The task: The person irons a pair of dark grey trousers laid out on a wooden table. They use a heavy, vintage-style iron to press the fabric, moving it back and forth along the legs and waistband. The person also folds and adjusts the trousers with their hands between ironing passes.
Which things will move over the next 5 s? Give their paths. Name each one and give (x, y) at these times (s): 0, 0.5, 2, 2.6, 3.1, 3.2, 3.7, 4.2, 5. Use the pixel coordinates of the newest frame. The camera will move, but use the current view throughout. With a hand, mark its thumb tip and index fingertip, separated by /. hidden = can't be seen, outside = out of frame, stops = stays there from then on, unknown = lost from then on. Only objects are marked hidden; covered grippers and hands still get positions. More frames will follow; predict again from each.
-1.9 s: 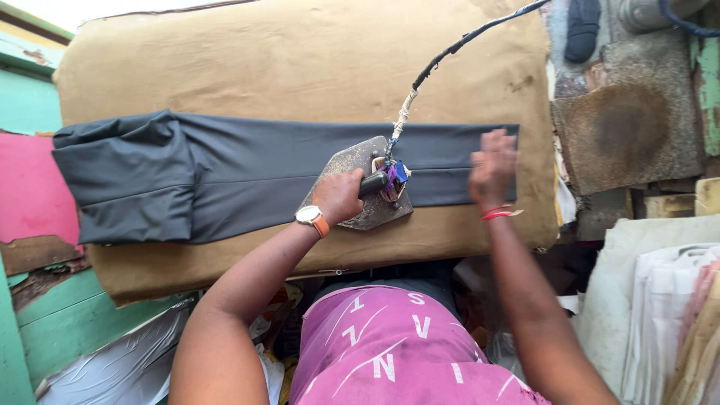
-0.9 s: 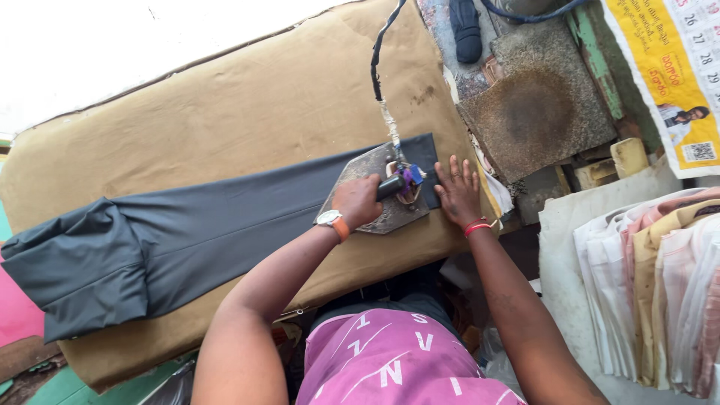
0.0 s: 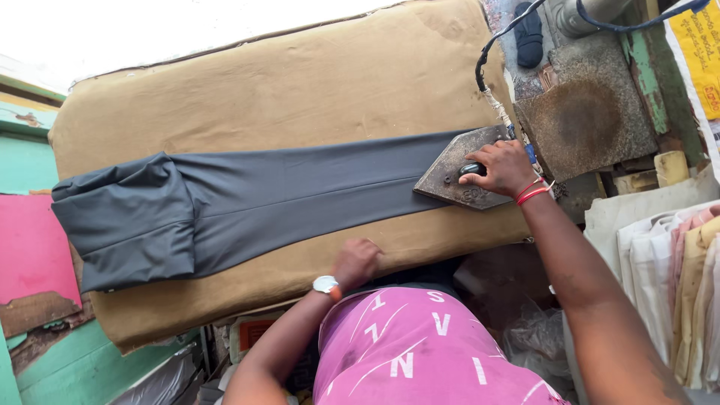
heavy vintage metal iron: (470, 171) (457, 170) (472, 156) (469, 148) (471, 177) (472, 178) (408, 204) (286, 229) (222, 222)
left hand: (380, 257)/(380, 252) (363, 217)/(359, 190) (394, 245)/(390, 234) (359, 218)/(359, 224) (350, 223)/(354, 229) (352, 223)/(356, 228) (257, 252)/(268, 255) (215, 283)/(220, 293) (158, 180)/(157, 177)
right hand: (460, 181)/(470, 158) (455, 150)/(466, 140) outside (471, 151)/(481, 131) (476, 196)/(481, 175) (475, 196)/(481, 175) (397, 213)/(405, 191) (255, 242)/(271, 222) (182, 236)/(209, 217)

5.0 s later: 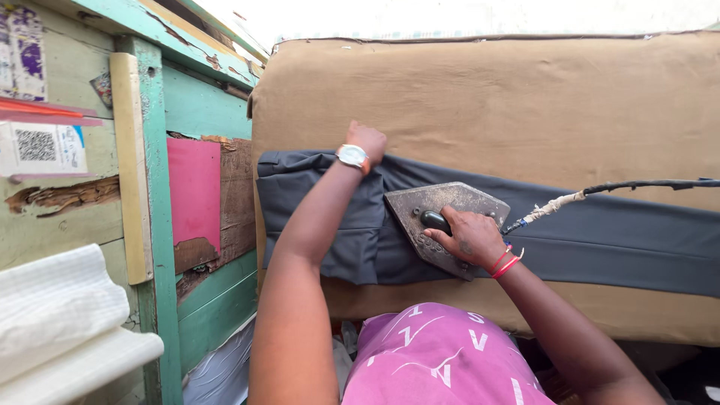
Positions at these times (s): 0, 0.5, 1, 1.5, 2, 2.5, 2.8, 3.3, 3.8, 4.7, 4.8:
heavy vintage metal iron: (442, 225) (420, 198) (422, 189) (420, 193) (424, 194) (424, 194) (424, 194) (424, 194) (424, 194) (424, 194) (400, 196)
left hand: (375, 154)/(374, 151) (342, 164)/(346, 161) (295, 146)/(294, 145) (263, 263)/(264, 264) (282, 262)/(281, 257) (283, 270)/(271, 270) (334, 293)/(330, 291) (487, 296)/(479, 289) (493, 305)/(478, 279) (385, 268)/(391, 271) (376, 272)/(383, 278)
right hand: (426, 233)/(447, 221) (400, 201)/(423, 190) (401, 191)/(421, 179) (418, 186)/(428, 165) (485, 318)/(485, 313) (527, 321)/(527, 315) (549, 324)/(548, 319) (579, 273)/(585, 254) (659, 257)/(692, 228) (449, 233)/(444, 219) (414, 212)/(403, 189)

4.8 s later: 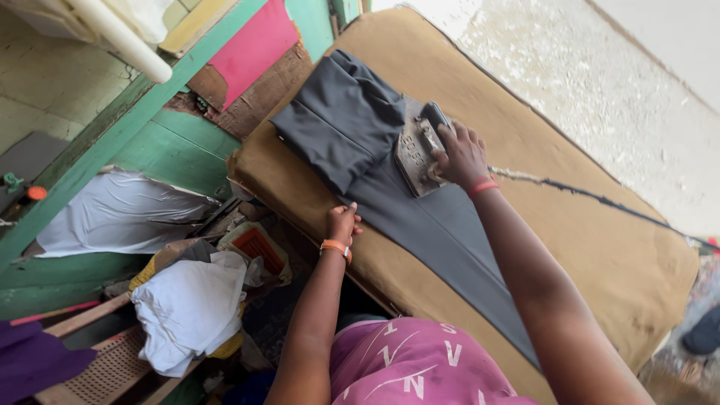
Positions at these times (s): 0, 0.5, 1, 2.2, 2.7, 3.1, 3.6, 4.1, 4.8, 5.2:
heavy vintage metal iron: (428, 146) (418, 161) (452, 237) (447, 173) (448, 180) (442, 176) (444, 174) (447, 173) stops
dark grey trousers: (414, 214) (414, 214) (414, 214) (414, 214) (414, 214) (436, 228) (439, 225) stops
left hand: (355, 204)/(356, 214) (342, 201)/(344, 213) (333, 197)/(333, 201) (354, 209)/(347, 215) (436, 168)/(442, 159) (445, 170)/(446, 158) (446, 168)/(447, 156) (449, 165)/(450, 154) (454, 169)/(456, 158) (454, 167)/(455, 157)
right hand: (436, 155)/(443, 130) (425, 151)/(435, 118) (451, 234)/(465, 224) (507, 266)/(529, 246) (585, 332)/(622, 331) (613, 344)/(619, 358) (624, 342)/(622, 356) stops

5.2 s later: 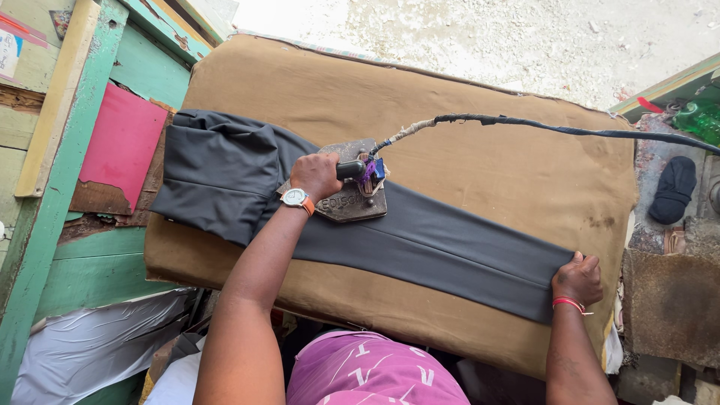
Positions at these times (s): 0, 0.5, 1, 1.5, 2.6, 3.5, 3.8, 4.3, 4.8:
heavy vintage metal iron: (347, 181) (352, 194) (405, 218) (412, 223) (409, 227) (407, 224) (408, 223) (424, 236) (478, 250)
dark grey trousers: (358, 233) (356, 248) (333, 220) (347, 232) (333, 216) stops
left hand: (336, 178)/(332, 168) (345, 187)/(345, 180) (405, 213)/(405, 207) (413, 217)/(412, 211) (409, 220)/(409, 215) (407, 218)/(408, 211) (407, 217)/(408, 210) (428, 236)/(429, 226) (487, 244)/(487, 239)
right hand: (578, 249)/(584, 261) (579, 253)/(586, 263) (584, 257)/(592, 267) (575, 257)/(591, 261) (528, 278)/(558, 255) (525, 278)/(557, 254) (526, 277)/(558, 254) (530, 275)/(560, 253) (539, 278)/(561, 253)

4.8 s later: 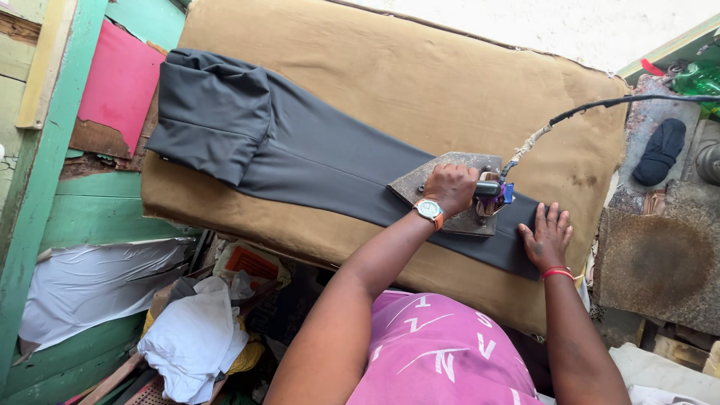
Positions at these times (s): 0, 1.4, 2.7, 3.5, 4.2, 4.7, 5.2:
heavy vintage metal iron: (459, 194) (474, 189) (502, 207) (517, 220) (514, 249) stops
left hand: (466, 185)/(466, 180) (483, 189)/(488, 180) (411, 179)/(411, 152) (324, 210)/(326, 207) (138, 162)/(138, 164) (335, 155)/(331, 145) (323, 248)/(321, 242)
right hand: (518, 222)/(542, 199) (547, 232)/(551, 240) (488, 195)/(508, 191) (526, 202)/(548, 200) (413, 259)/(418, 257) (395, 281)/(398, 279) (378, 244)/(382, 243)

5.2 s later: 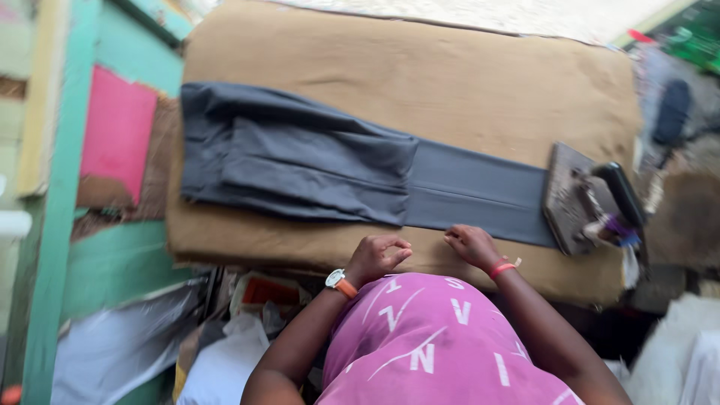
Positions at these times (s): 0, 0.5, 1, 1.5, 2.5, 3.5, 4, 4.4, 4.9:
heavy vintage metal iron: (588, 205) (569, 199) (555, 184) (583, 184) (713, 223) hidden hidden outside outside
dark grey trousers: (371, 174) (356, 173) (349, 154) (360, 157) (367, 156) (397, 177) (392, 185) (376, 182) (390, 209)
left hand: (404, 248)/(399, 243) (228, 172)/(231, 176) (336, 138)/(330, 145) (477, 202)/(477, 202) (504, 197)/(495, 199) (286, 243)/(276, 240) (211, 205)/(213, 203) (179, 177)/(180, 174) (193, 125)/(206, 96)
right hand: (448, 237)/(451, 235) (582, 194)/(594, 193) (577, 158)/(587, 145) (602, 166)/(602, 135) outside (580, 239)/(596, 247) (535, 236)/(530, 238) (549, 245)/(550, 250) (666, 205)/(703, 210)

